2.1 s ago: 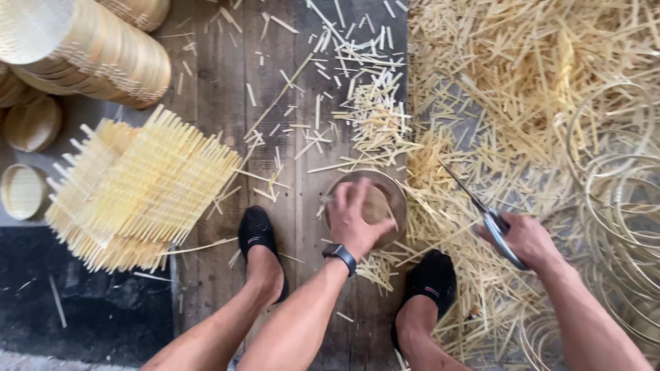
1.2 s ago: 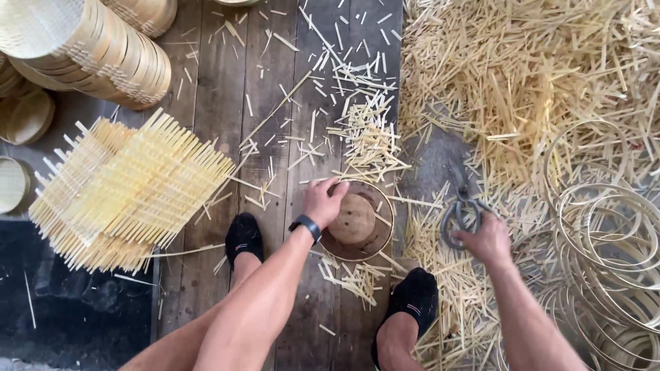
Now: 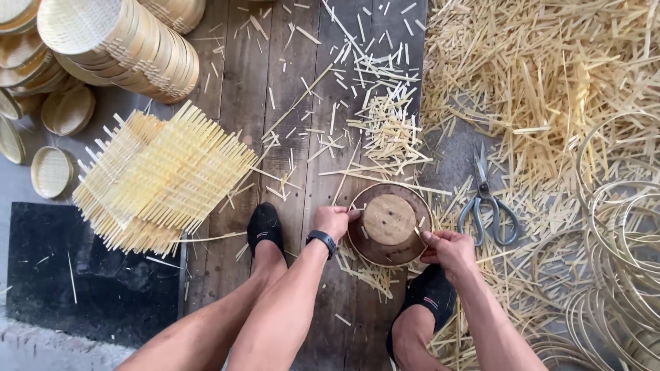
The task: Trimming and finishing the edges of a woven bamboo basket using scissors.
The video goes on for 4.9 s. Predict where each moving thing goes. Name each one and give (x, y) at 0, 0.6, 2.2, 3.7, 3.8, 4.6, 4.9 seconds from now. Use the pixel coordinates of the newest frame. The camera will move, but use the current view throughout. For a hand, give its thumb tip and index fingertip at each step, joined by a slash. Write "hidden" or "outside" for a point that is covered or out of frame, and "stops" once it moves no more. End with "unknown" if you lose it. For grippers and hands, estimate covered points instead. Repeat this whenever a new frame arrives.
small round bamboo basket: (390, 226) (384, 216) outside hidden hidden hidden hidden
yellow woven bamboo mat: (181, 169) (181, 169) (181, 169) (375, 213) (374, 211) (357, 230) (357, 230)
thin bamboo hoop: hidden hidden hidden hidden hidden (501, 179) (421, 256)
left hand: (359, 213)/(353, 211) (359, 229)/(360, 226) (344, 205)/(339, 193) (333, 210)/(330, 203) (332, 210)/(330, 203) (413, 186)/(424, 177) (405, 203)/(416, 216)
right hand: (426, 233)/(424, 237) (413, 238)/(423, 233) (417, 232)/(417, 222) (408, 220)/(415, 216) (406, 219)/(413, 213) (454, 236)/(457, 229) (429, 218)/(429, 201)

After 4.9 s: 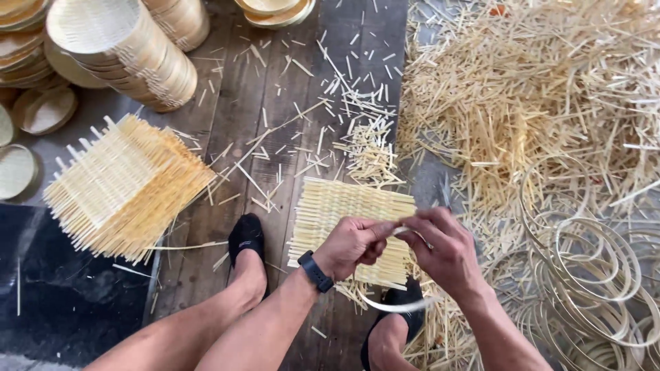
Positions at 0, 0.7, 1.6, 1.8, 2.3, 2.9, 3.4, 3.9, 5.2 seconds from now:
yellow woven bamboo mat: (349, 227) (349, 227) (349, 227) (349, 227) (349, 227) (349, 227) (349, 227) (367, 233) (374, 236)
thin bamboo hoop: (397, 268) (398, 263) (374, 212) (371, 230) (369, 233) (373, 233) (370, 238) (378, 245) (369, 223)
left hand: (384, 224)/(392, 236) (354, 195)/(371, 226) (322, 192)/(333, 185) (332, 215)/(329, 211) (335, 223)/(332, 221) (338, 229)/(333, 225) (334, 227)/(330, 223) (366, 215)/(375, 209) (373, 220)/(364, 197)
right hand: (405, 235)/(406, 221) (407, 221)/(408, 207) (418, 218)/(419, 213) (407, 231)/(413, 227) (405, 233)/(412, 228) (409, 231)/(415, 226) (408, 238)/(414, 233) (364, 280)/(363, 291) (523, 234)/(530, 249)

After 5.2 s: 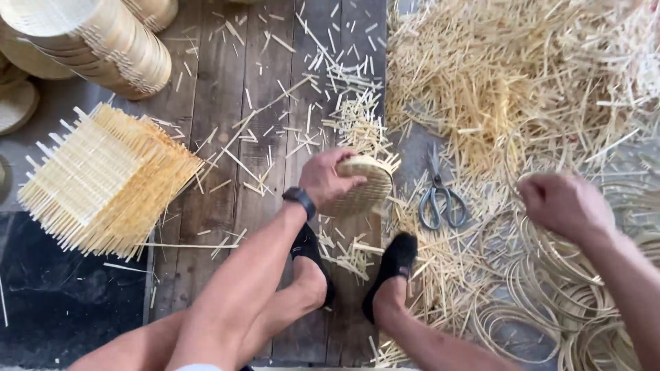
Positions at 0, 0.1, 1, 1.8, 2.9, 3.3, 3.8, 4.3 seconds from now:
large metal scissors: (437, 189) (437, 189) (435, 249) (427, 193) (425, 197) (418, 195) (415, 201) (420, 201)
round wooden mold: hidden hidden (342, 193) (367, 197) (372, 208) (372, 214) (367, 216) (364, 216)
yellow woven bamboo mat: (360, 185) (371, 180) (350, 179) (375, 185) (380, 199) (379, 206) (374, 209) (372, 210)
left hand: (363, 181)/(353, 157) (357, 193)/(364, 176) (368, 200)/(346, 161) (386, 221)/(362, 172) (379, 240)/(381, 189) (363, 248)/(388, 201) (376, 234)/(374, 187) (364, 245)/(387, 203)
right hand: (516, 183)/(522, 198) (495, 214)/(498, 216) (424, 249)/(439, 250) (422, 215)/(446, 204) (422, 215)/(447, 205) (418, 213)/(444, 198) (414, 214)/(438, 198) (424, 213)/(442, 209)

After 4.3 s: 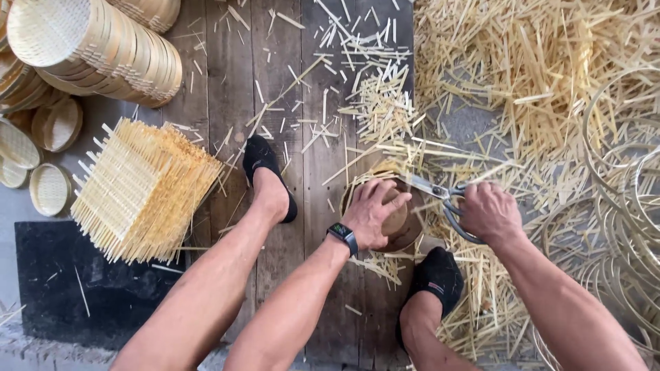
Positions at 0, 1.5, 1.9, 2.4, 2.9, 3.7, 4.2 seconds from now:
large metal scissors: (443, 194) (443, 200) (447, 204) (454, 200) (476, 188) (489, 193) (489, 193)
round wooden mold: (384, 212) (373, 213) (373, 212) (375, 216) (374, 219) (377, 232) (381, 229)
yellow woven bamboo mat: (383, 209) (373, 212) (373, 211) (375, 216) (374, 219) (379, 230) (381, 232)
left hand: (386, 243)/(409, 197) (391, 235)/(395, 189) (381, 249)/(402, 208) (375, 252)/(404, 225) (390, 256)/(397, 243) (361, 180)/(358, 180) (347, 217)/(341, 218)
right hand: (456, 204)/(478, 197) (444, 213)/(475, 205) (466, 212)/(475, 211) (465, 211)/(482, 215) (476, 209)/(499, 216) (411, 232)/(417, 229) (415, 235)/(414, 238)

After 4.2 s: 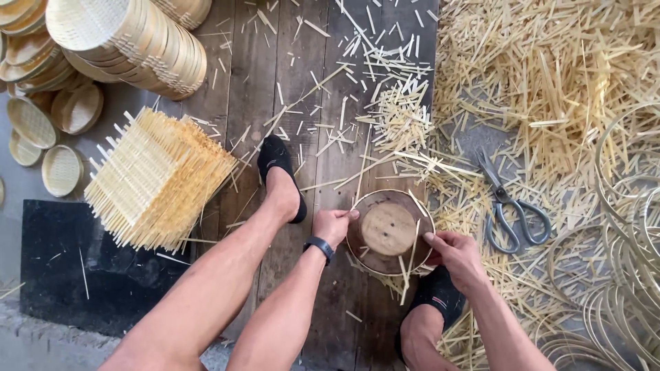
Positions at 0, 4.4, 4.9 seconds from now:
round wooden mold: (390, 231) (378, 179) (378, 179)
yellow woven bamboo mat: (390, 233) outside outside
pale woven bamboo mat: (132, 173) (126, 163) (136, 158)
left hand: (356, 216)/(350, 217) (183, 198)/(179, 187) (191, 213)/(152, 181)

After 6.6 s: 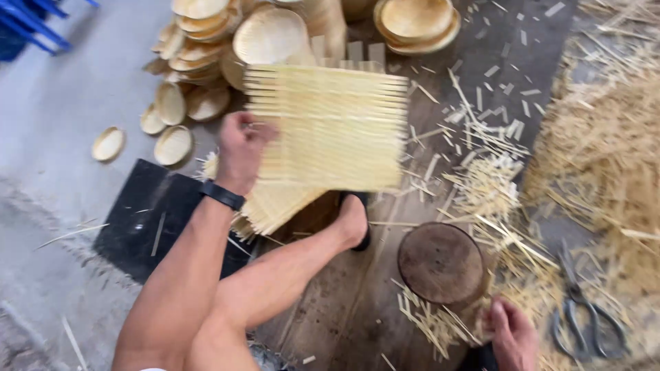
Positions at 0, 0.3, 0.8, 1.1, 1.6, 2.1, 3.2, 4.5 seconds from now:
pale woven bamboo mat: (328, 128) (438, 276) (440, 280) (439, 281) (418, 267) (412, 255) stops
thin bamboo hoop: hidden hidden hidden hidden hidden outside hidden (449, 278)
left hand: (271, 126)/(257, 118) (401, 249)/(401, 239) (407, 256)/(404, 248) (433, 306)/(405, 296) (424, 311)/(424, 310) (480, 342)/(478, 343) (440, 253)/(429, 306) (405, 226)/(406, 234)
right hand: (496, 306)/(491, 302) (490, 290)/(517, 288) (490, 288)/(524, 278) (491, 289)/(529, 280) (497, 284)/(534, 275) outside (446, 317)/(448, 321) (510, 307)/(507, 302)

